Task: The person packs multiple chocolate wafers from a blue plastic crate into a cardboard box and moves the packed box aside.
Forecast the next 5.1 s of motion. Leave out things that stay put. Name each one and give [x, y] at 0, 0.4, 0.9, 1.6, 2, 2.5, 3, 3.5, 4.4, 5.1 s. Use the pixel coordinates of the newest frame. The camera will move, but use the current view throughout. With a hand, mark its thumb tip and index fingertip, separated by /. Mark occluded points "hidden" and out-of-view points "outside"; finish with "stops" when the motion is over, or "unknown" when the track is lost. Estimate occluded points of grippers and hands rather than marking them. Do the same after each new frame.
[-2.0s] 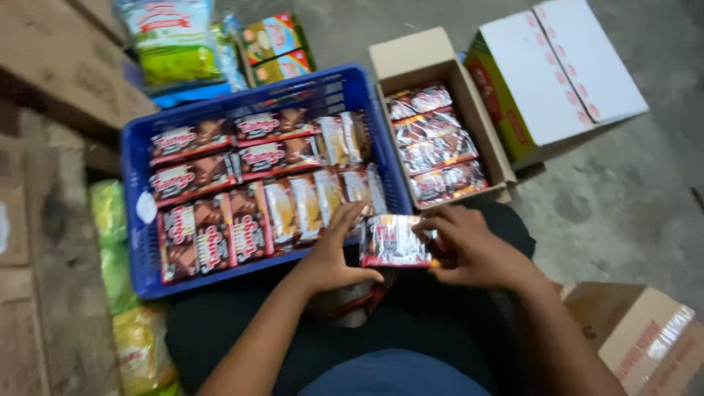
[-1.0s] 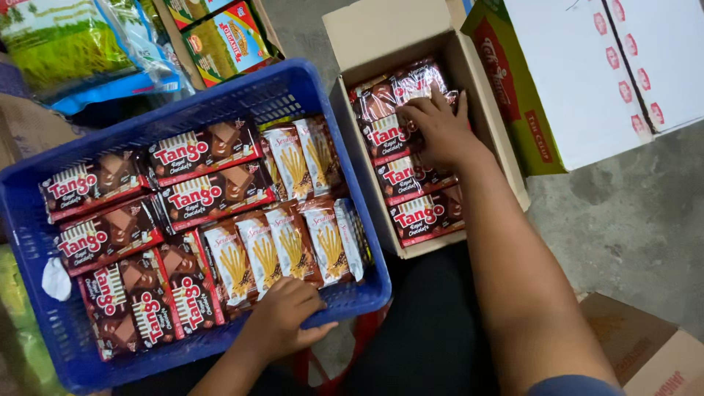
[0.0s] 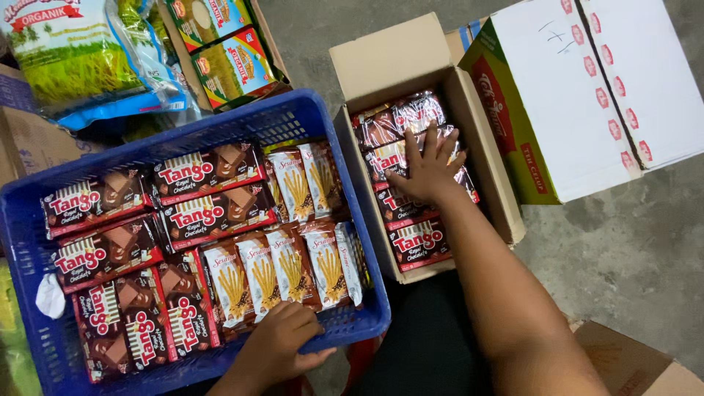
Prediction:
Tango chocolate wafer pack: [106, 252] [106, 252] [106, 252] [106, 252] [105, 251] [112, 249] [165, 349] [298, 378] [411, 159] [410, 141]
left hand: [337, 353]/[320, 342] [333, 354]/[314, 342] [327, 365]/[306, 357] outside [107, 295]/[73, 266] [118, 296]/[66, 260] outside/[104, 378] outside [302, 364]/[309, 326] [303, 359]/[311, 328]
right hand: [386, 179]/[409, 133] [428, 164]/[426, 141] [346, 284]/[336, 281] [331, 319]/[335, 306] [341, 309]/[343, 301] [348, 305]/[347, 299] [336, 305]/[332, 292] outside/[331, 383] [437, 190]/[433, 164] [384, 188]/[393, 150]

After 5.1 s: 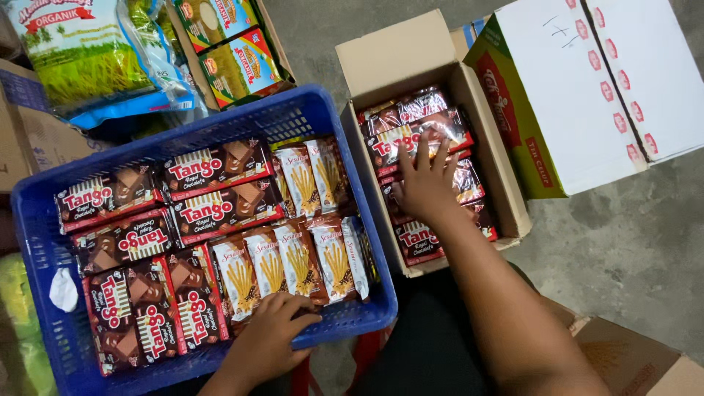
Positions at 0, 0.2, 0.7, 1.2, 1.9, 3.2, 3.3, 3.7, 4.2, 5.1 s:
Tango chocolate wafer pack: [419, 140] [412, 124] [407, 113] stops
left hand: [315, 354]/[323, 324] [313, 357]/[322, 324] [313, 355]/[321, 325] [310, 356]/[321, 325] [316, 355]/[323, 327] [315, 350]/[300, 333] [315, 355]/[300, 342] [200, 344]/[187, 330] [230, 310]/[178, 305] [239, 315]/[178, 305]
right hand: [394, 186]/[402, 148] [394, 161]/[394, 132] [396, 146]/[428, 121] [398, 161]/[408, 154] [380, 170]/[397, 131] [357, 249]/[363, 203] [351, 270]/[350, 229] [359, 263]/[369, 246] [356, 268]/[369, 253] [357, 269]/[367, 256]

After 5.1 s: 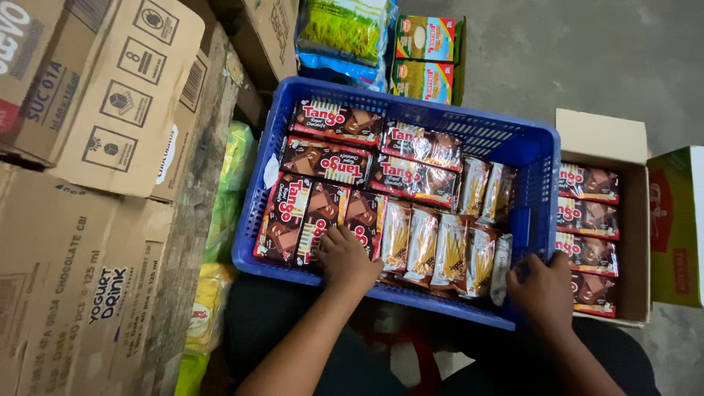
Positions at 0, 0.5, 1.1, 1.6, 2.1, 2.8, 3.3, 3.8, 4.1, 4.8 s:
Tango chocolate wafer pack: [362, 225] [361, 225] [405, 272] [482, 340] [634, 295] [575, 288] [566, 290] [567, 289] [580, 292] [585, 292]
left hand: [383, 266]/[340, 232] [386, 261]/[342, 238] [390, 325]/[382, 280] outside/[477, 357] [458, 348]/[477, 294] [457, 326]/[468, 297] [461, 325]/[474, 298] [451, 324]/[466, 293] [457, 325]/[470, 297] [362, 311]/[367, 301]
right hand: [512, 277]/[522, 272] [513, 277]/[523, 271] [520, 273]/[529, 261] [506, 387]/[507, 350] [631, 352]/[680, 302] [573, 320]/[580, 273] [557, 303]/[572, 272] [609, 284]/[607, 289] [621, 293]/[628, 281] [486, 294]/[483, 284]

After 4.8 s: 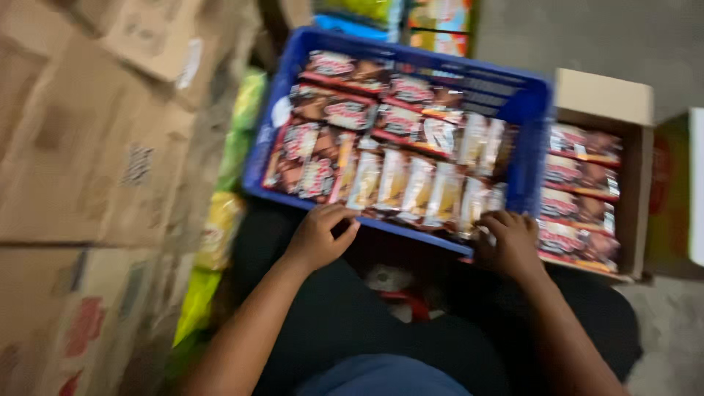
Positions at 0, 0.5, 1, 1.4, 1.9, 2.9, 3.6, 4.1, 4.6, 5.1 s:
Tango chocolate wafer pack: [321, 165] [321, 165] [334, 162] [336, 163] [336, 159] [455, 261] [672, 235] [592, 209] [576, 212] [578, 212]
left hand: [358, 229]/[363, 222] [313, 184]/[300, 177] [346, 197]/[316, 171] [349, 197]/[315, 170] [351, 193]/[314, 165] [429, 294]/[443, 263] [443, 234]/[434, 228] [446, 232]/[439, 231] stops
right hand: [480, 241]/[478, 231] [479, 241]/[472, 237] [484, 245]/[476, 246] [484, 246]/[475, 246] [484, 243]/[475, 243] [469, 301]/[473, 261] [646, 270]/outside [598, 235]/[606, 197] [573, 235]/[580, 201] [555, 215]/[582, 197]

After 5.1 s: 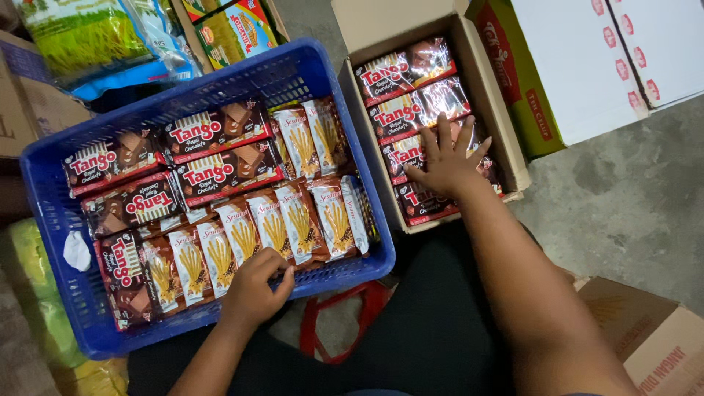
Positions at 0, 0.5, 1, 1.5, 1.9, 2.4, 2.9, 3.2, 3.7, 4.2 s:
Tango chocolate wafer pack: [125, 278] [125, 278] [125, 278] [125, 278] [119, 270] [128, 264] [125, 264] [100, 281] [155, 327] [318, 286]
left hand: [291, 276]/[289, 279] [292, 273]/[285, 281] [244, 319]/[242, 328] [111, 366]/[99, 355] [129, 294]/[110, 289] [155, 288]/[109, 285] [159, 287]/[100, 280] [102, 318]/[97, 292] [164, 356]/[154, 316] [314, 380]/[285, 294]
right hand: [404, 173]/[425, 130] [425, 176]/[465, 135] [329, 265]/[315, 255] [340, 261]/[341, 251] [350, 253]/[347, 248] [361, 255]/[356, 251] [339, 265]/[338, 266] [348, 260]/[348, 260] [328, 265]/[314, 259] [337, 325]/[355, 258]

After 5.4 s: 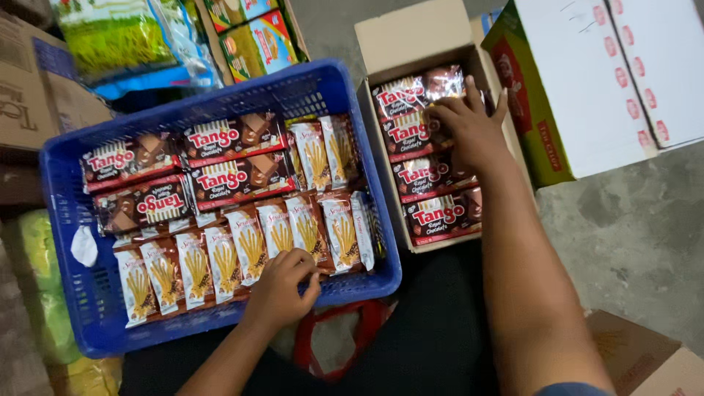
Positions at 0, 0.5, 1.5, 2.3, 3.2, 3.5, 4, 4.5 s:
Tango chocolate wafer pack: [143, 205] [143, 205] [143, 205] [143, 205] [145, 206] [179, 194] [177, 200] [148, 219]
left hand: [318, 280]/[320, 278] [316, 283]/[317, 282] [316, 282]/[318, 281] [307, 278]/[305, 282] [124, 251]/[125, 229] [179, 226]/[130, 189] [175, 226]/[123, 195] [149, 259]/[84, 212]
right hand: [468, 161]/[427, 116] [427, 156]/[420, 117] [413, 156]/[448, 120] [349, 259]/[342, 237] [355, 250]/[358, 236] [363, 247]/[362, 238] [370, 244]/[367, 236] [358, 244]/[357, 238]

